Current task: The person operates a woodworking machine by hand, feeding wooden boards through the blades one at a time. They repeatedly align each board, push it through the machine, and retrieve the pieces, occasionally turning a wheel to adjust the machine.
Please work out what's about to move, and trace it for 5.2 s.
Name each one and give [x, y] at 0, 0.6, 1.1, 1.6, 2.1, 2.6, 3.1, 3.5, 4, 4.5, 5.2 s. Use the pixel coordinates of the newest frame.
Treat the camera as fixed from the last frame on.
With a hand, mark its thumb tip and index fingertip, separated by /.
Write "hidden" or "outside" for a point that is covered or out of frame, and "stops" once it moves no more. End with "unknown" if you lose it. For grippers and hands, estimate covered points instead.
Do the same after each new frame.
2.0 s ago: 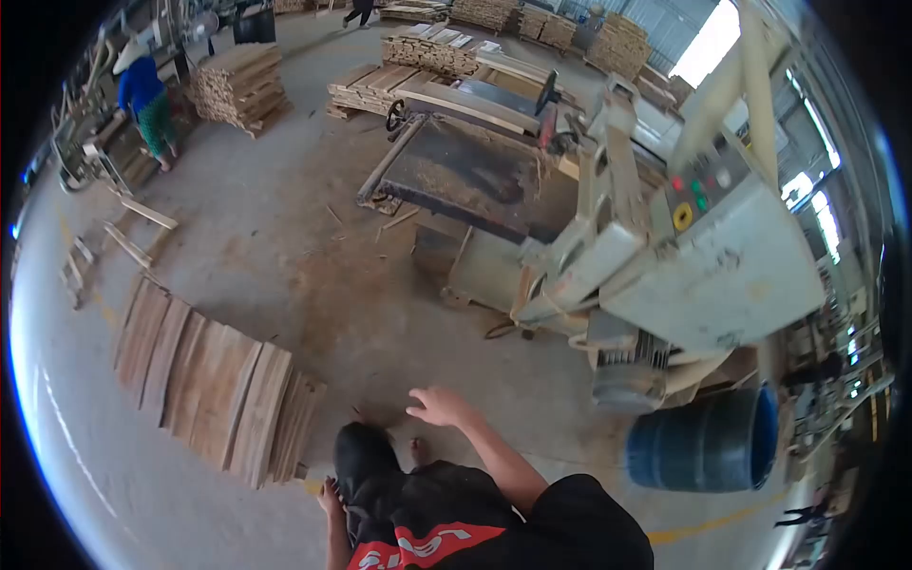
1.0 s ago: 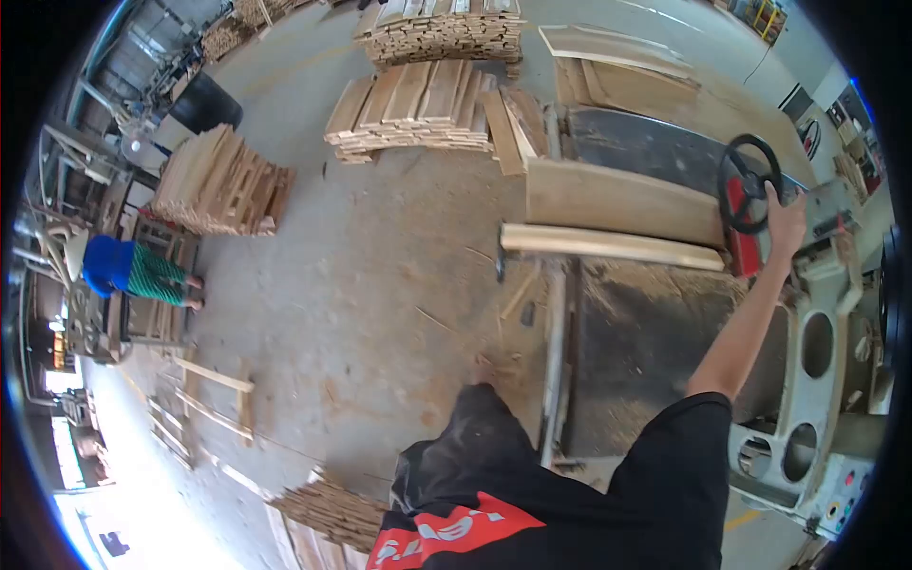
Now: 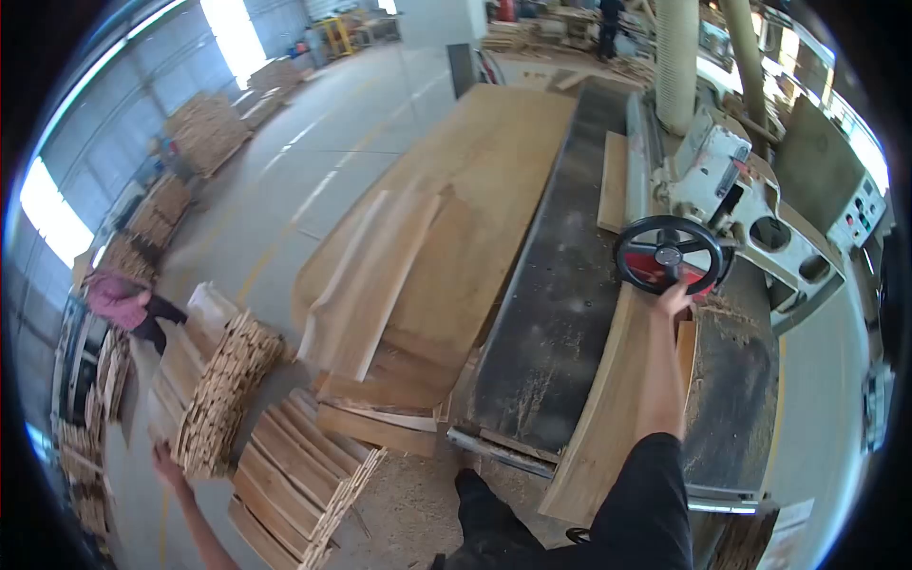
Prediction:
left hand: [159, 443]/[161, 439] [383, 247]/[352, 233] stops
right hand: [682, 272]/[672, 267] [700, 263]/[722, 234] [701, 244]/[702, 243] [621, 269]/[626, 273] [618, 269]/[622, 270] [620, 272]/[625, 273] [585, 175]/[595, 168] [600, 195]/[607, 178] stops

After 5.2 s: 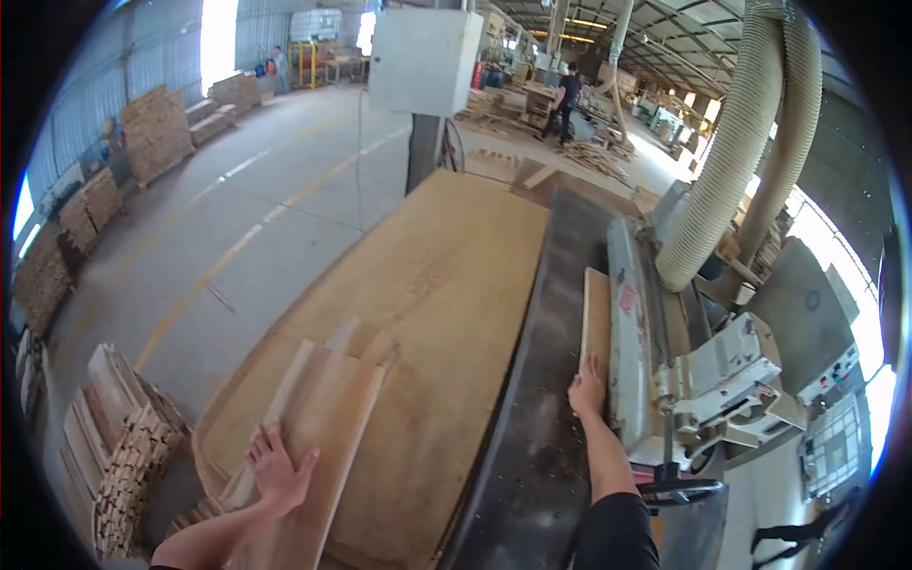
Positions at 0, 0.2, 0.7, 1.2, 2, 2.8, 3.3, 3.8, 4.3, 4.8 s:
left hand: [313, 456]/[271, 423] [316, 455]/[273, 423] [316, 452]/[274, 420] [317, 452]/[273, 420] [316, 449]/[276, 416] [321, 369]/[283, 370] [321, 368]/[283, 367] [320, 361]/[283, 360] [323, 352]/[288, 354] [323, 352]/[288, 354]

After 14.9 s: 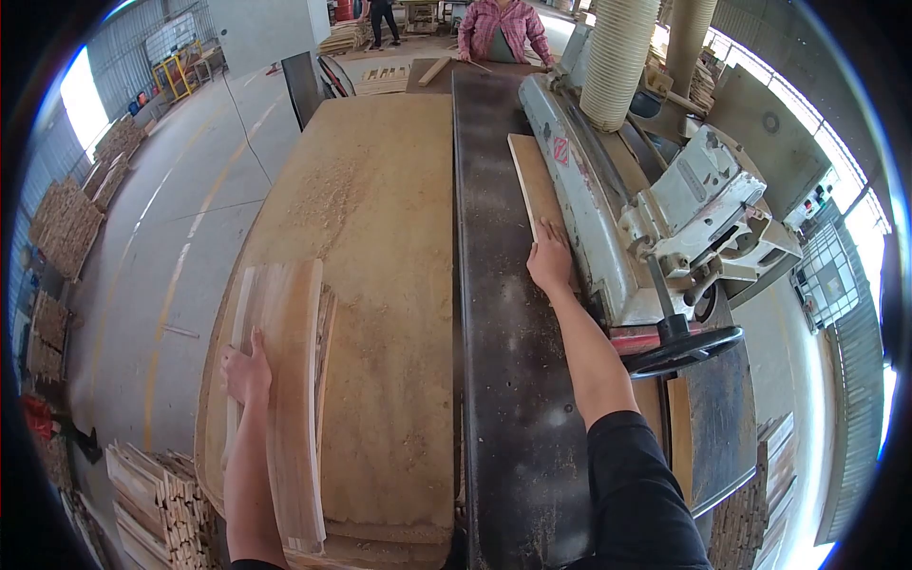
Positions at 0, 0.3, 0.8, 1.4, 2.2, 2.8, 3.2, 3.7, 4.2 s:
right hand: [538, 242]/[540, 220] [537, 243]/[540, 220] [538, 243]/[540, 220] [538, 243]/[540, 219] [539, 245]/[542, 221] [501, 329]/[506, 279] [664, 351]/[660, 327] [638, 343]/[646, 341] [690, 349]/[713, 326]

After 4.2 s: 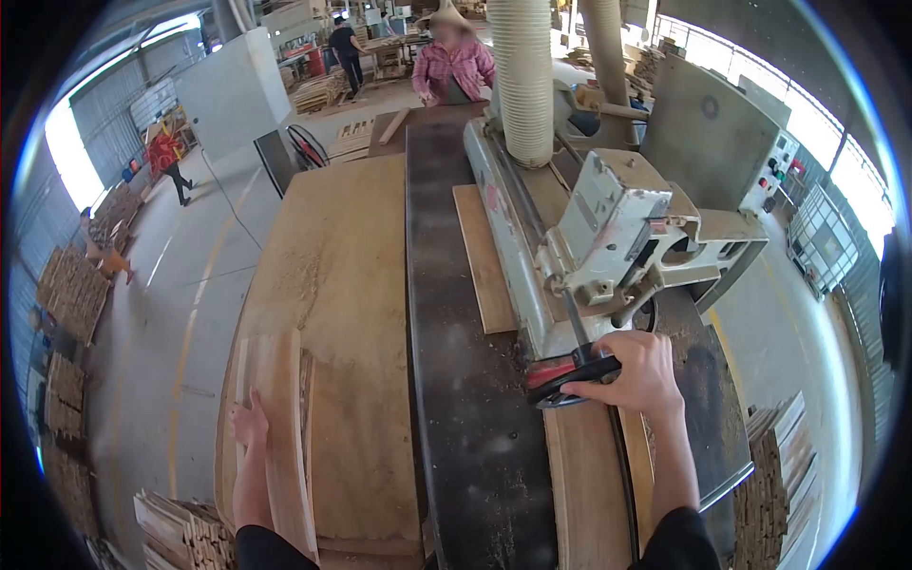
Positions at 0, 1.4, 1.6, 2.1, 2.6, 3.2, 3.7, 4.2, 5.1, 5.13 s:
black spoked handwheel: [587, 378] [582, 381] [583, 391] [596, 374] [598, 379] [598, 379] [598, 379] [551, 372] [598, 377] [594, 375]
left hand: [253, 391]/[235, 406] [255, 390]/[238, 407] [254, 388]/[234, 405] [253, 387]/[233, 404] [254, 389]/[232, 403] [307, 370]/[290, 356] [541, 387]/[544, 408] [629, 357]/[622, 351] [663, 364]/[622, 366] [665, 362]/[625, 363]
right hand: [575, 380]/[604, 355] [605, 347]/[625, 356] [602, 340]/[620, 351] [621, 356]/[603, 359] [688, 344]/[676, 337] [673, 324]/[648, 329] [668, 326]/[648, 339] [667, 328]/[647, 329] stops

